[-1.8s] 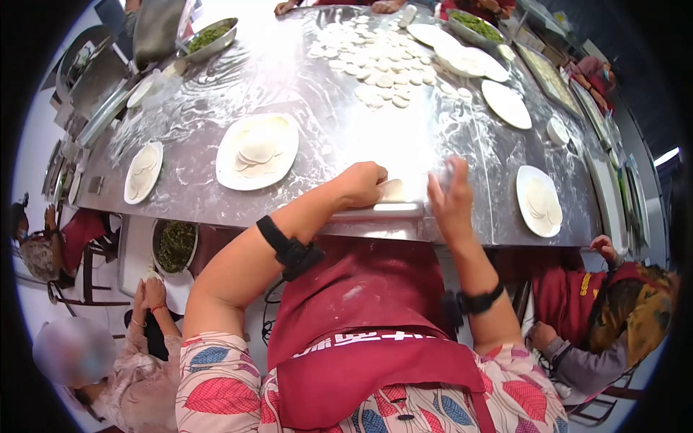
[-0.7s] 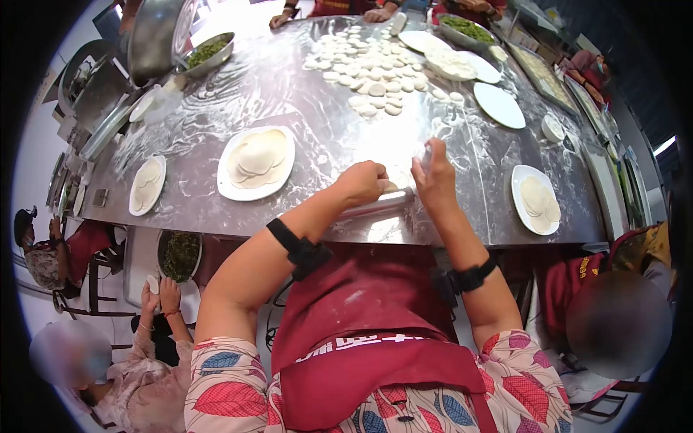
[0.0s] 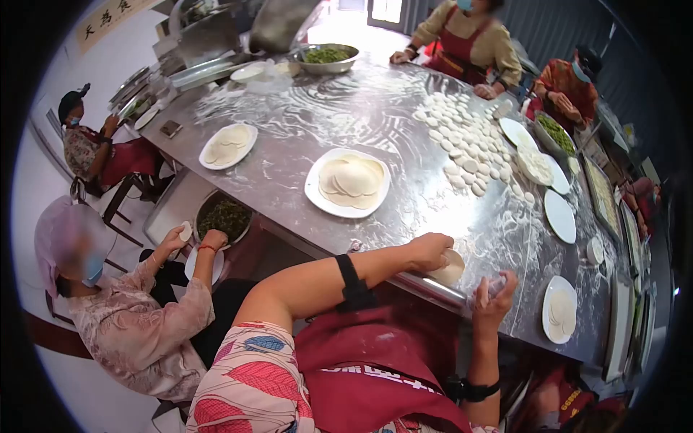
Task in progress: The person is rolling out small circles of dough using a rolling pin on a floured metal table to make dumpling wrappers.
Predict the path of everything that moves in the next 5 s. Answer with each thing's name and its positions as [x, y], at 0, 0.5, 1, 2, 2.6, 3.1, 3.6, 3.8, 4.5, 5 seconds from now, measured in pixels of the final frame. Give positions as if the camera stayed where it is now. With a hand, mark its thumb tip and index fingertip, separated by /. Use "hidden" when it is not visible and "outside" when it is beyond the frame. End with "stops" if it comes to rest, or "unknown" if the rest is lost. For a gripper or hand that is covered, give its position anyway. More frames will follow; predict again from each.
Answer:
steel rolling pin with handle: [431, 290] [414, 280] [416, 276] [416, 275] [420, 279] [436, 269] stops
round dough wrapper: [447, 267] [348, 176] [338, 168] hidden hidden hidden hidden hidden hidden hidden
white plate piled with wrappers: [348, 183] [348, 183] [348, 183] [297, 153] stops
white squarish plate: [560, 216] [560, 216] [560, 216] [560, 216] [560, 216] [560, 216] [561, 214] [560, 215] [519, 258] [519, 258]
left hand: [445, 263]/[446, 254] [389, 205]/[390, 186] [368, 202]/[374, 192] [307, 147]/[305, 136] [298, 136]/[299, 127] [411, 278]/[424, 255] [420, 267]/[426, 247] [420, 268]/[426, 247] [398, 268]/[413, 248] [406, 262]/[410, 246]
right hand: [486, 281]/[501, 272] [489, 278]/[504, 269] [490, 276]/[502, 268] [489, 273]/[502, 264] [488, 272]/[506, 264] [534, 236]/[539, 238] [555, 229]/[556, 229] [553, 231]/[554, 231] [545, 232]/[549, 222] [524, 187]/[535, 193]

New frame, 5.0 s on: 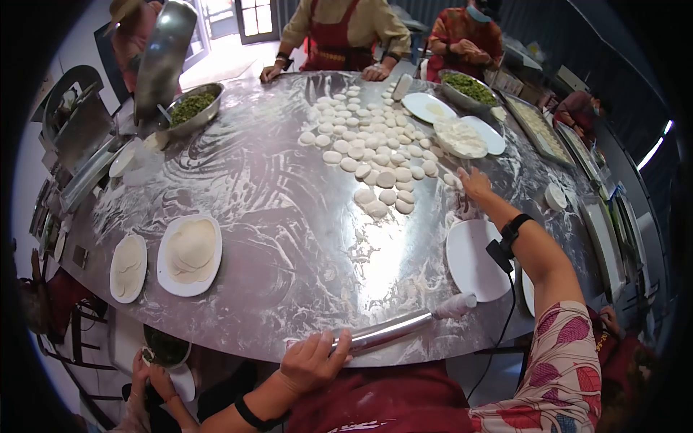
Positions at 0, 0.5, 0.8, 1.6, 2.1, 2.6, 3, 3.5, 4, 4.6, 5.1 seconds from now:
steel rolling pin with handle: [388, 332] [388, 332] [388, 332] [388, 332] [388, 332] [388, 332] [388, 332] [388, 332] [388, 332] [389, 344] [381, 347]
bunch of small dough discs: [386, 182] [386, 182] [389, 180] [372, 192] [350, 230] stops
round dough piece: hidden hidden hidden hidden hidden hidden hidden hidden [393, 319] [403, 291] [389, 330]
left hand: [350, 353]/[347, 333] [348, 353]/[346, 336] [351, 354]/[347, 336] [353, 357]/[347, 339] [349, 359]/[347, 340] [349, 355]/[346, 339] [345, 360]/[345, 342] [342, 361]/[343, 344] [349, 366]/[345, 350] [409, 280]/[409, 266] [393, 324]/[389, 309]
right hand: [456, 171]/[471, 169] [422, 159]/[430, 154] [414, 151]/[419, 139] [371, 169]/[371, 156] [422, 171]/[427, 162] [407, 131]/[415, 122] [367, 152]/[368, 141] [381, 250]/[384, 228] [473, 320]/[469, 292] [459, 335]/[466, 324] [457, 341]/[468, 331]

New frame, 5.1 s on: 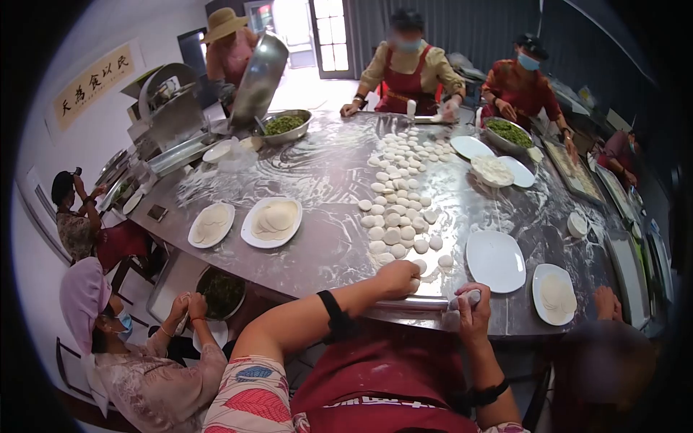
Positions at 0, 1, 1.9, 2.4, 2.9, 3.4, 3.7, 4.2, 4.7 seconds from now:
right hand: [460, 296]/[468, 290] [459, 276]/[465, 275] [458, 281]/[466, 280] [457, 269]/[464, 268] [453, 256]/[462, 253] [450, 254]/[461, 251] [458, 277]/[467, 275] [456, 261]/[465, 259] [454, 261]/[465, 258]

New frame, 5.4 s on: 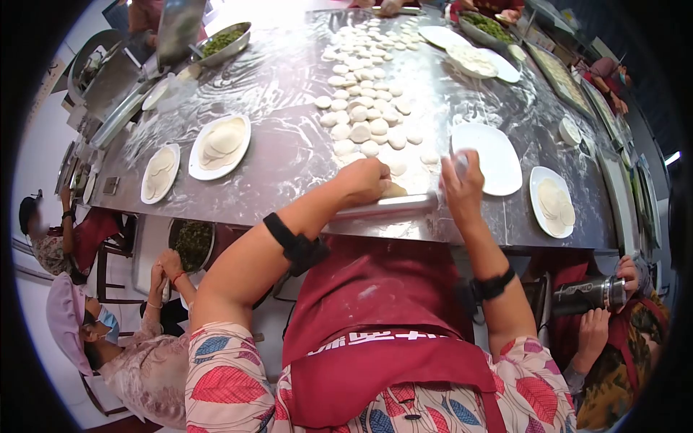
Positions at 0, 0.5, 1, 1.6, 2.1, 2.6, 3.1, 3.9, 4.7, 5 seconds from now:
steel rolling pin with handle: [384, 206] [389, 227] [401, 226] [412, 226] [395, 213] [396, 204] [396, 208] [389, 202] [386, 222] [389, 227]
round dough piece: [392, 192] [384, 197] [499, 162] stops
round dough piece: [429, 157] [429, 157] [429, 157] [437, 168] [404, 188] [401, 185] [403, 184] [398, 187] [394, 195] [394, 198]
left hand: [384, 184]/[382, 183] [387, 186]/[378, 182] [470, 136]/[464, 134] [435, 176]/[437, 169] [394, 192]/[397, 192] [393, 186]/[391, 188] [391, 187]/[391, 187] [396, 189]/[393, 186] [390, 194]/[386, 187] [388, 196]/[388, 187]
right hand: [445, 160]/[454, 158] [452, 196]/[464, 195] [450, 199]/[462, 196] [457, 192]/[463, 189] [448, 168]/[452, 168] [446, 154]/[452, 155] [445, 162]/[453, 162] [438, 151]/[448, 151] [449, 180]/[459, 180] [451, 189]/[461, 188]

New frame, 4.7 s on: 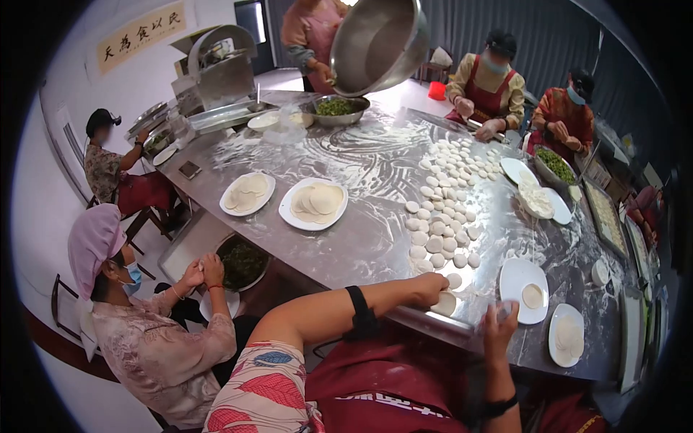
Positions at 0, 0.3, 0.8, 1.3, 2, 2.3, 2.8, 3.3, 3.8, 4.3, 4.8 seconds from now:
steel rolling pin with handle: [433, 322] [434, 326] [432, 326] [432, 326] [442, 303] [436, 322] [447, 327] [453, 327] [438, 325] [438, 320] [439, 310]
round dough piece: [443, 303] [442, 305] [441, 306] [442, 306] [442, 307] [443, 307] [443, 311] [522, 298] stops
round dough piece: [453, 280] [453, 280] [453, 280] [453, 280] [453, 280] [453, 280] [453, 280] [457, 280] [439, 303] [441, 310] [447, 302]
left hand: [443, 301]/[441, 295] [440, 302]/[441, 295] [439, 299]/[439, 295] [440, 296]/[440, 297] [447, 289]/[445, 287] [444, 299]/[442, 294] [456, 299]/[453, 297] [467, 280]/[471, 273] [446, 299]/[443, 292] stops
right hand: [492, 302]/[499, 304] [491, 309]/[499, 310] [490, 316]/[497, 316] [491, 313]/[498, 316] [489, 273]/[500, 273] [488, 310]/[499, 309] [489, 320]/[500, 321] [490, 319]/[501, 319] [487, 317]/[498, 318] [488, 303]/[499, 302] [491, 285]/[500, 284]

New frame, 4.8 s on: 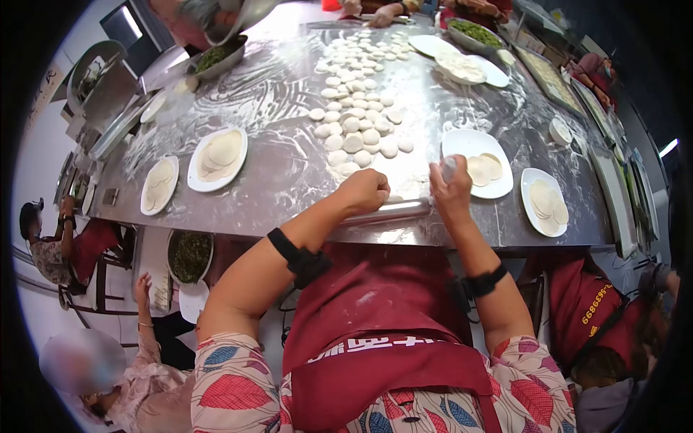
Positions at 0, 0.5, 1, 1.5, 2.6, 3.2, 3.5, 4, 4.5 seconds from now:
steel rolling pin with handle: [383, 212] [385, 204] [383, 210] [384, 224] [382, 222] [381, 205] [382, 235] [391, 230] [391, 233]
round dough piece: [392, 200] [392, 194] [395, 196] [393, 204] [392, 204] [386, 195] [388, 211] [469, 154] [469, 154]
round dough piece: [405, 145] [405, 145] [405, 145] [405, 145] [405, 145] [405, 145] [405, 145] [410, 127] [404, 139]
left hand: [384, 196]/[383, 195] [385, 189]/[384, 187] [393, 193]/[390, 193] [388, 197]/[385, 194] [384, 199]/[384, 196] [380, 189]/[379, 187] [386, 201]/[383, 198] [416, 142]/[416, 134] [405, 145]/[405, 139]
right hand: [432, 166]/[443, 162] [426, 156]/[436, 154] [432, 166]/[445, 163] [439, 187]/[451, 186] [438, 186]/[449, 186] [427, 154]/[438, 151] [441, 208]/[453, 206] [442, 208]/[455, 205] [443, 203]/[452, 201]

